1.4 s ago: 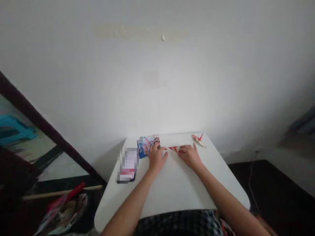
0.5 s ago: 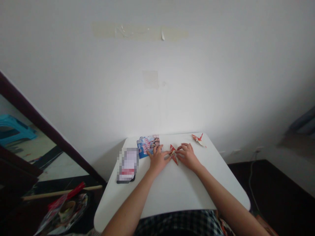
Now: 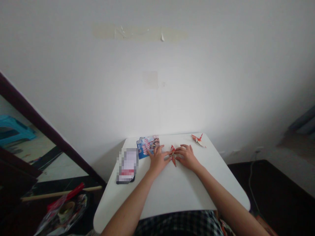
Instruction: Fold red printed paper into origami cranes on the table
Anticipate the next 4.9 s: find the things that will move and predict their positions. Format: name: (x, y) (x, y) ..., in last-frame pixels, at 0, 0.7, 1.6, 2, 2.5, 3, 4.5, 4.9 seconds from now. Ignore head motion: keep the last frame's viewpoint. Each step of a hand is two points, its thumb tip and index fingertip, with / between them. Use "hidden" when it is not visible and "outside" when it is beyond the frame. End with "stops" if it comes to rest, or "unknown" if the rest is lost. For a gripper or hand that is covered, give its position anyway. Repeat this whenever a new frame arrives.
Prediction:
right hand: (177, 158)/(173, 153) (177, 158)/(173, 154) (179, 156)/(178, 155) (179, 159)/(178, 160) (179, 161)/(178, 161) (178, 159)/(178, 160) (178, 158)/(174, 156) (177, 154)/(175, 155)

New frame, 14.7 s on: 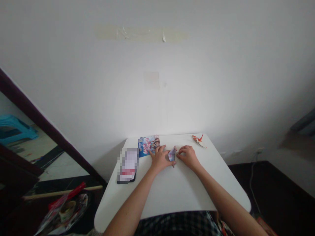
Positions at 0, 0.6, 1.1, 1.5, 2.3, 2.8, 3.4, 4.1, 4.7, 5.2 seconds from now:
red printed origami paper: (174, 155) (173, 155) (173, 156) (173, 155) (171, 161) stops
left hand: (175, 163)/(171, 154) (174, 163)/(171, 154) (175, 162)/(171, 154) (174, 162)/(171, 155) (171, 154)/(171, 155) (172, 154)/(171, 155) (171, 151)/(172, 152) (169, 150)/(171, 150) (173, 151)/(173, 152) (170, 150)/(171, 150)

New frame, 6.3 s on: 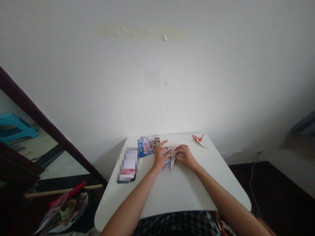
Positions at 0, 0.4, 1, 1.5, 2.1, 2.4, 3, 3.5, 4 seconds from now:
left hand: (171, 150)/(171, 152) (168, 147)/(168, 148) (170, 149)/(170, 150) (168, 150)/(169, 149) (169, 154)/(169, 153) stops
right hand: (176, 157)/(175, 158) (176, 159)/(176, 160) (175, 154)/(176, 155) (178, 151)/(178, 153) (179, 152)/(178, 152) (178, 154)/(177, 153) (177, 155)/(176, 155) (173, 160)/(175, 153) (172, 159)/(175, 154)

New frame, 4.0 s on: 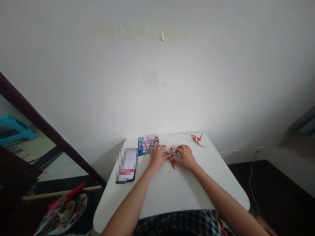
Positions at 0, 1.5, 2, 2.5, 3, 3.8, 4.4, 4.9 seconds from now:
right hand: (171, 159)/(174, 153) (175, 153)/(175, 153) (175, 153)/(175, 153) (175, 152)/(174, 150) (176, 150)/(176, 152) (175, 152)/(176, 153) (175, 153)/(175, 154) (174, 155)/(174, 155)

